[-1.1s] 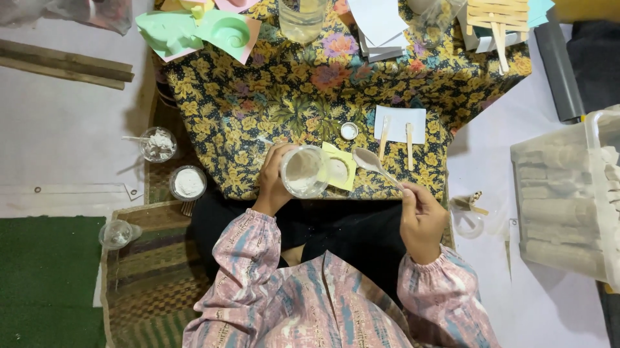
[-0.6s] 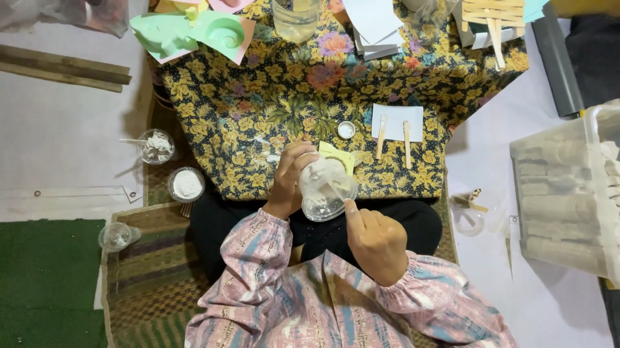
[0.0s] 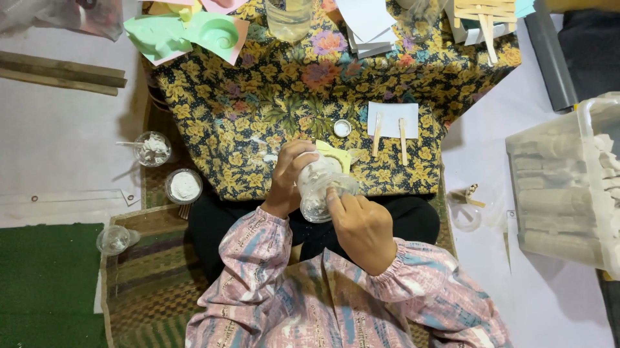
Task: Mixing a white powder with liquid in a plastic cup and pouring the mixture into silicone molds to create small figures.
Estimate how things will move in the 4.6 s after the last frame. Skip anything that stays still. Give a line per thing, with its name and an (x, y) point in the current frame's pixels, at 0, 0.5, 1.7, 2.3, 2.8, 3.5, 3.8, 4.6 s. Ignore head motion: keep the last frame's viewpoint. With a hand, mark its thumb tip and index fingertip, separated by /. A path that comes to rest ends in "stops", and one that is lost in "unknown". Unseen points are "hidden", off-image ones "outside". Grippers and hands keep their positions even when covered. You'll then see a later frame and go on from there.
clear plastic cup of white mixture: (325, 189) (326, 182) (303, 159) (293, 161) (293, 173) (320, 194) stops
clear plastic spoon: (329, 189) (328, 183) (341, 168) (346, 177) (364, 170) (316, 190) (317, 199) (319, 195)
left hand: (328, 173)/(321, 154) (326, 167)/(321, 149) (283, 164)/(288, 138) (288, 172)/(277, 143) (298, 171)/(280, 148) (329, 182)/(322, 160) (329, 187)/(324, 164) (328, 178)/(321, 159)
right hand: (334, 196)/(334, 193) (342, 199)/(335, 196) (366, 176)/(356, 174) (364, 190)/(360, 182) (385, 188)/(377, 184) (328, 197)/(327, 198) (327, 210)/(333, 211) (331, 204)/(323, 196)

